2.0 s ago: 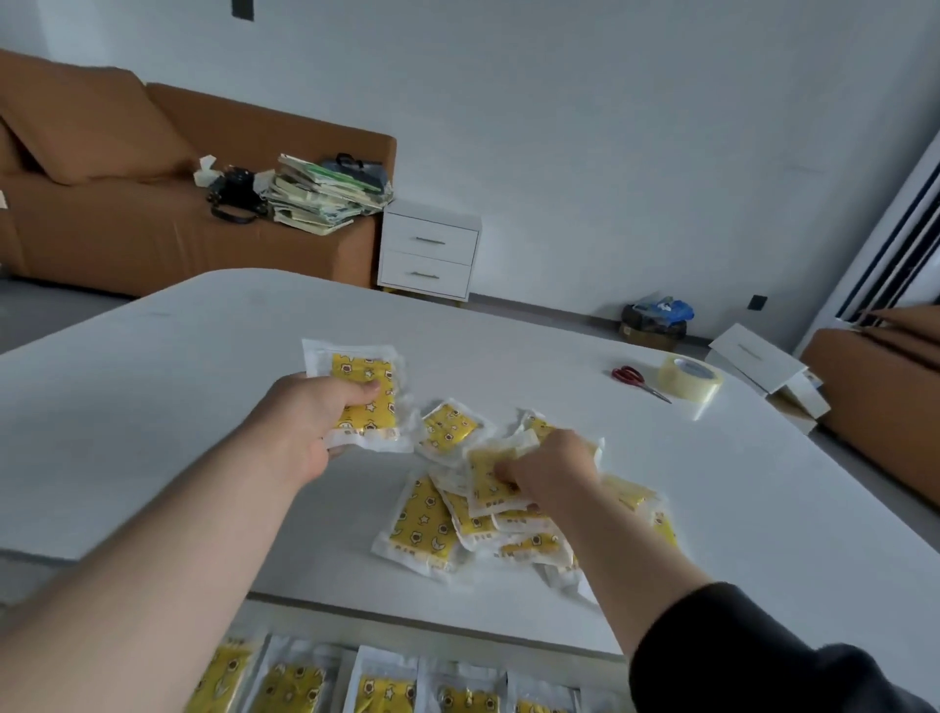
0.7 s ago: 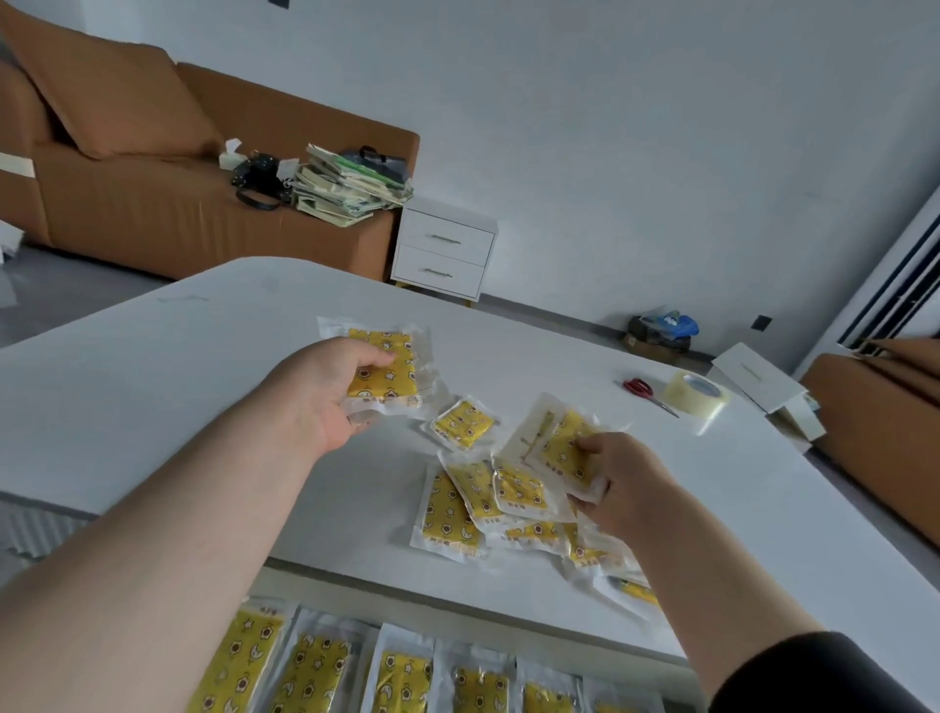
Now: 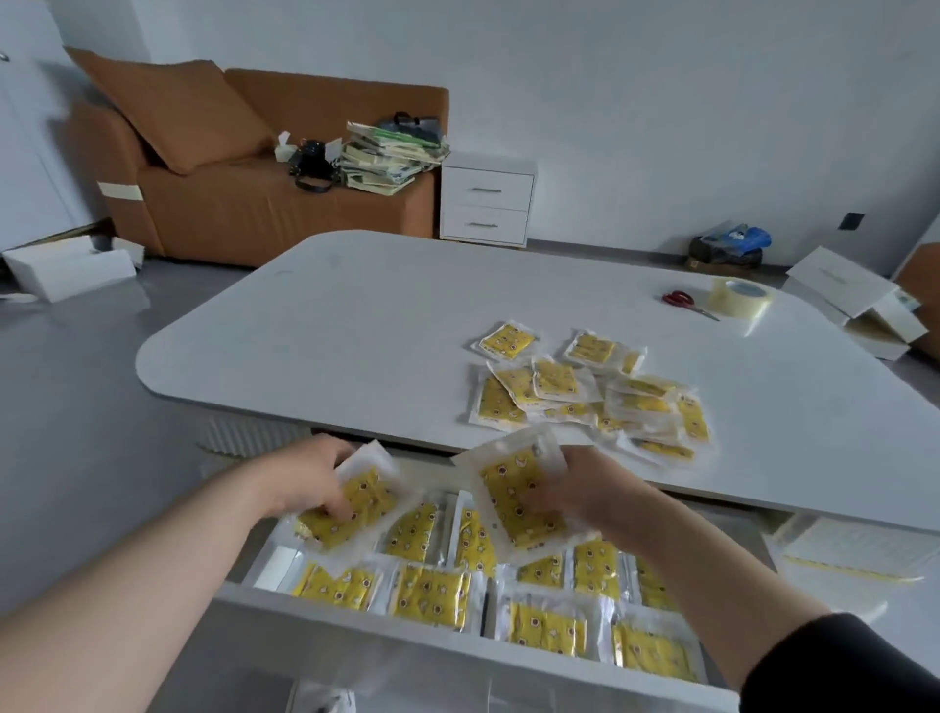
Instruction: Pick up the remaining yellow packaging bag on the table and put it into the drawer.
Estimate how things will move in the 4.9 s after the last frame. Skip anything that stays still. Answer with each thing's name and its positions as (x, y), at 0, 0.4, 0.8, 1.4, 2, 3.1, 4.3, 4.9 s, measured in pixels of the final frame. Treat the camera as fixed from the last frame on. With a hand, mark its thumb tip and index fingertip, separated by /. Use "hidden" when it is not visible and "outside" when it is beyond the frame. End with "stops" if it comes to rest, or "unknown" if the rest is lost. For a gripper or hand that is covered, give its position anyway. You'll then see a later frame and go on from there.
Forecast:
yellow packaging bag bunch: (352, 504) (324, 577) (334, 581) (335, 579) (342, 580) (330, 577) (345, 580) (345, 580)
yellow packaging bag bunch: (520, 495) (478, 572) (435, 606) (432, 607) (437, 617) stops
left hand: (348, 525)/(363, 481) (318, 572)/(361, 536) (334, 562)/(364, 556) (344, 542)/(384, 528) (368, 535)/(415, 525) (319, 547)/(340, 558) (422, 545)/(440, 538) (422, 519)/(413, 495)
right hand: (523, 507)/(522, 487) (470, 584)/(467, 556) (435, 597)/(426, 569) (444, 584)/(442, 537) (487, 575)/(487, 576) (370, 568)/(354, 540) (513, 565)/(501, 567) (474, 541)/(461, 507)

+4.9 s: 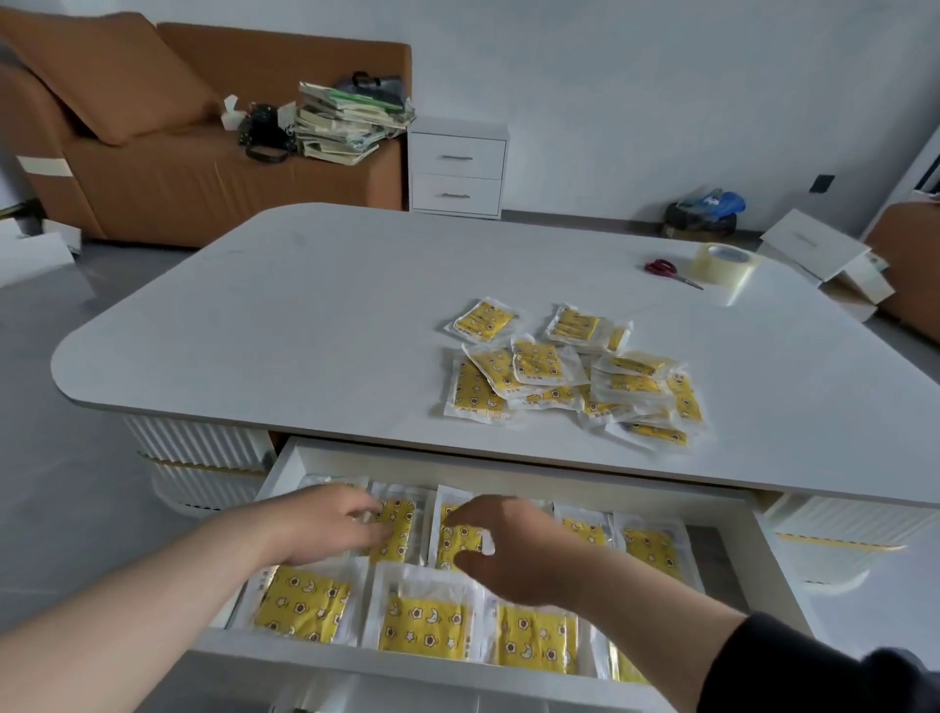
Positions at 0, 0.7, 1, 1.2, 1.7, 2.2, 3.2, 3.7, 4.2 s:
yellow packaging bag bunch: (539, 360) (539, 360) (539, 360) (539, 360) (542, 364) (527, 355) (472, 319) (447, 302) (438, 301)
yellow packaging bag bunch: (636, 366) (636, 366) (636, 366) (636, 366) (663, 385) (687, 390) (628, 322) (599, 315) (566, 325)
left hand: (396, 527)/(386, 497) (560, 365)/(567, 373) (533, 346)/(540, 358) (534, 333)/(538, 342) (546, 356)/(513, 351) (532, 357)/(518, 340) (487, 331)/(471, 318) (468, 307)/(456, 297) (457, 306)/(447, 290)
right hand: (454, 549)/(439, 510) (659, 372)/(650, 349) (638, 370)/(622, 374) (650, 363)/(637, 360) (666, 369)/(699, 383) (686, 373)/(723, 385) (631, 313)/(646, 304) (600, 305)/(609, 301) (575, 321)/(574, 320)

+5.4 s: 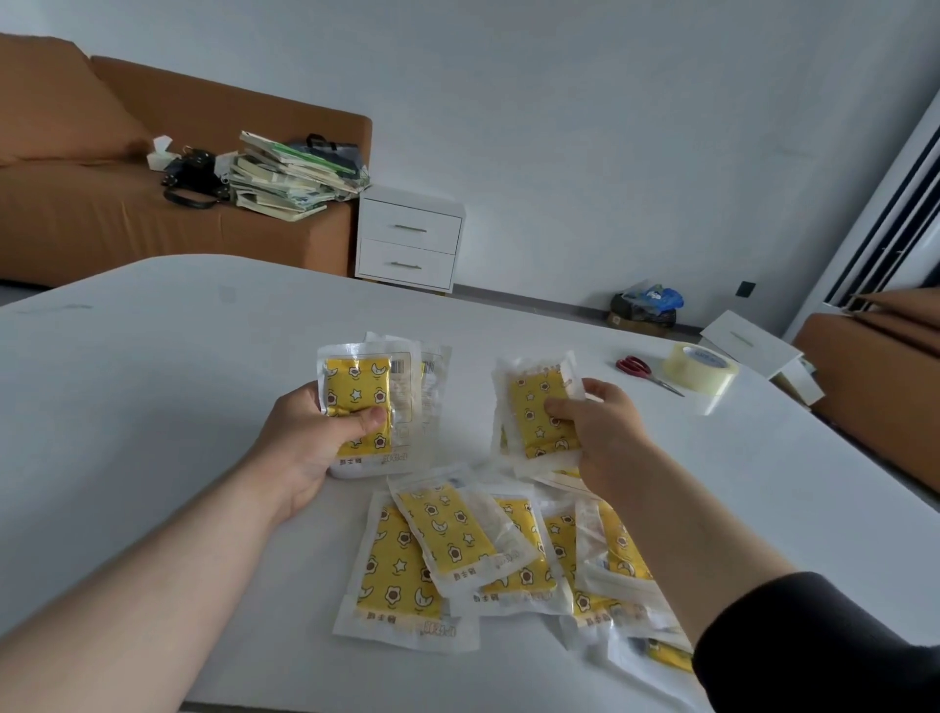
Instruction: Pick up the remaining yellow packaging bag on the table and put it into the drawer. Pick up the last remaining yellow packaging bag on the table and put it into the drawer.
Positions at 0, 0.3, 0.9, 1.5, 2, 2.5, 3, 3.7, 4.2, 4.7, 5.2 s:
yellow packaging bag bunch: (361, 407) (339, 407) outside outside outside outside stops
yellow packaging bag bunch: (542, 410) (614, 427) outside outside outside outside outside stops
left hand: (387, 416)/(377, 391) (368, 412)/(364, 391) outside outside outside outside outside outside outside outside outside
right hand: (540, 408)/(563, 387) (622, 425)/(614, 408) outside outside outside outside outside outside outside outside outside

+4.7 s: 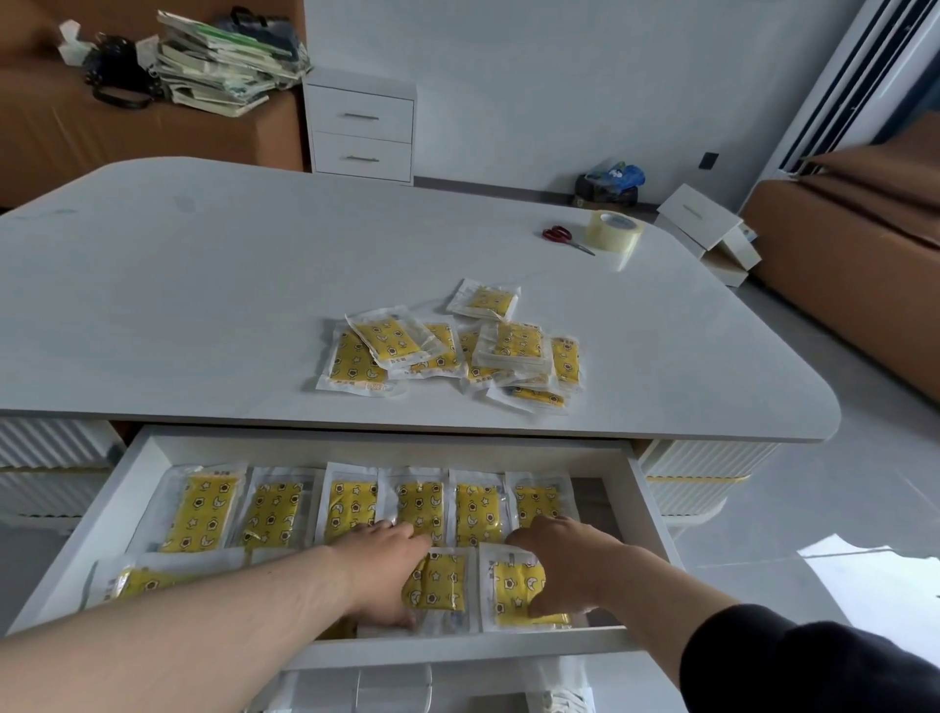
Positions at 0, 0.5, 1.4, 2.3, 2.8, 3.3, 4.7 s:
yellow packaging bag: (389, 340) (389, 340) (405, 340) (378, 325) (459, 277) (483, 301) (383, 269)
yellow packaging bag: (517, 343) (517, 343) (507, 342) (567, 337) (571, 313) (570, 312) (488, 349)
left hand: (419, 619)/(435, 532) (439, 573)/(445, 511) (409, 321)/(388, 327) (386, 328)/(366, 309) (469, 287)/(445, 271) (495, 302)/(471, 288) (396, 269)/(383, 251)
right hand: (525, 610)/(499, 531) (518, 542)/(497, 501) (509, 339)/(497, 325) (567, 341)/(573, 332) (571, 316)/(583, 315) (571, 315)/(579, 316) (520, 350)/(515, 342)

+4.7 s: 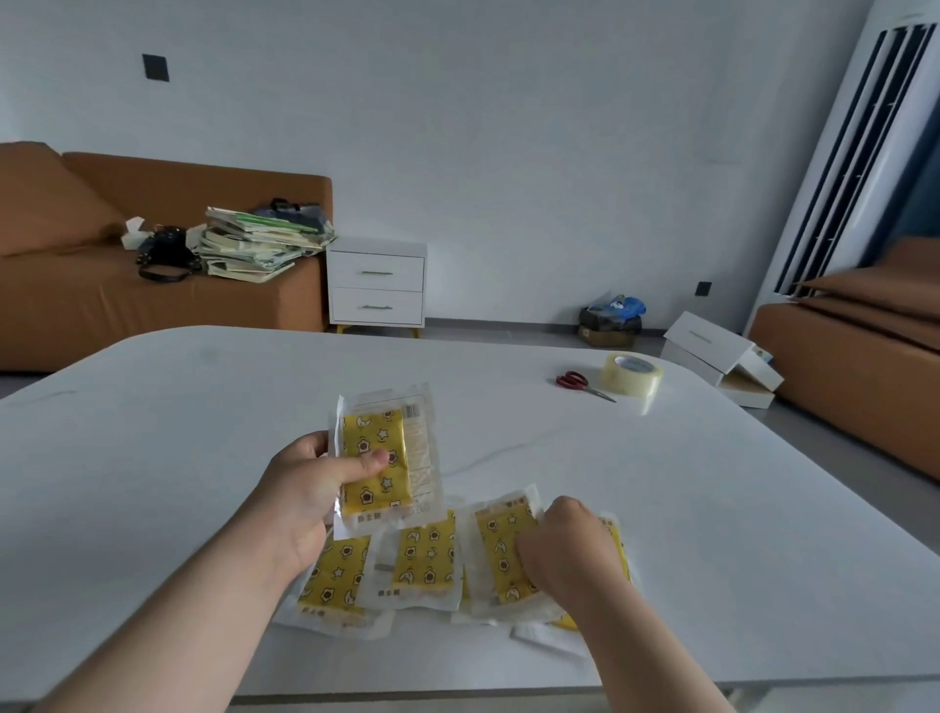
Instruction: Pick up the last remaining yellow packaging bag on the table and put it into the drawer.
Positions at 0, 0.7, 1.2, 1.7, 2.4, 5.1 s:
yellow packaging bag: (378, 462) (356, 488) (320, 564) (306, 557) (227, 626) outside
yellow packaging bag: (508, 550) (621, 516) (599, 523) (596, 467) (526, 584) outside
yellow packaging bag: hidden (560, 507) (559, 550) (542, 522) stops
left hand: (393, 462)/(378, 439) (370, 487)/(379, 478) (341, 568)/(336, 551) (322, 555)/(315, 536) (228, 628)/(251, 613) outside
right hand: (549, 552)/(541, 540) (633, 535)/(623, 518) (610, 523)/(607, 519) (610, 477)/(592, 486) (543, 574)/(531, 575) outside

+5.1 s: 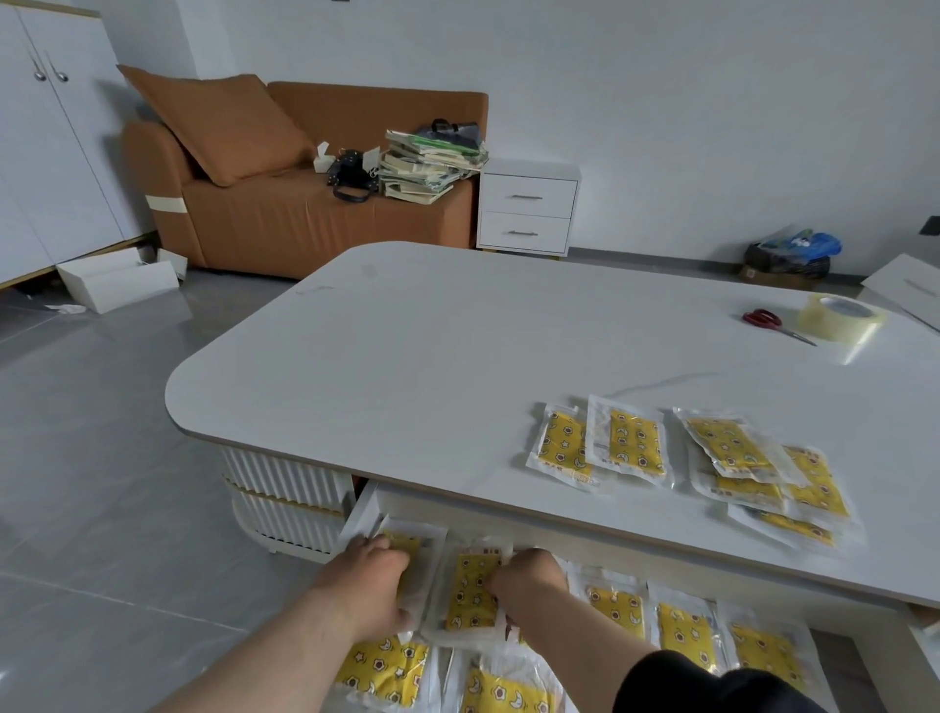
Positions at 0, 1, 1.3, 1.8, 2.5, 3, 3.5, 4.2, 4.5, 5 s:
left hand: (413, 615)/(402, 575) (398, 622)/(425, 545) (410, 619)/(422, 562) (405, 613)/(425, 540) (435, 624)/(421, 535) (424, 623)/(423, 529) (416, 601)/(427, 521) (617, 407)/(619, 403) (609, 424)/(593, 420) (637, 446)/(598, 422)
right hand: (492, 584)/(495, 579) (465, 631)/(466, 569) (463, 621)/(456, 574) (461, 614)/(457, 573) (454, 638)/(453, 597) (494, 597)/(485, 563) (561, 606)/(549, 571) (799, 446)/(772, 423) (742, 456)/(737, 478) (732, 452)/(767, 443)

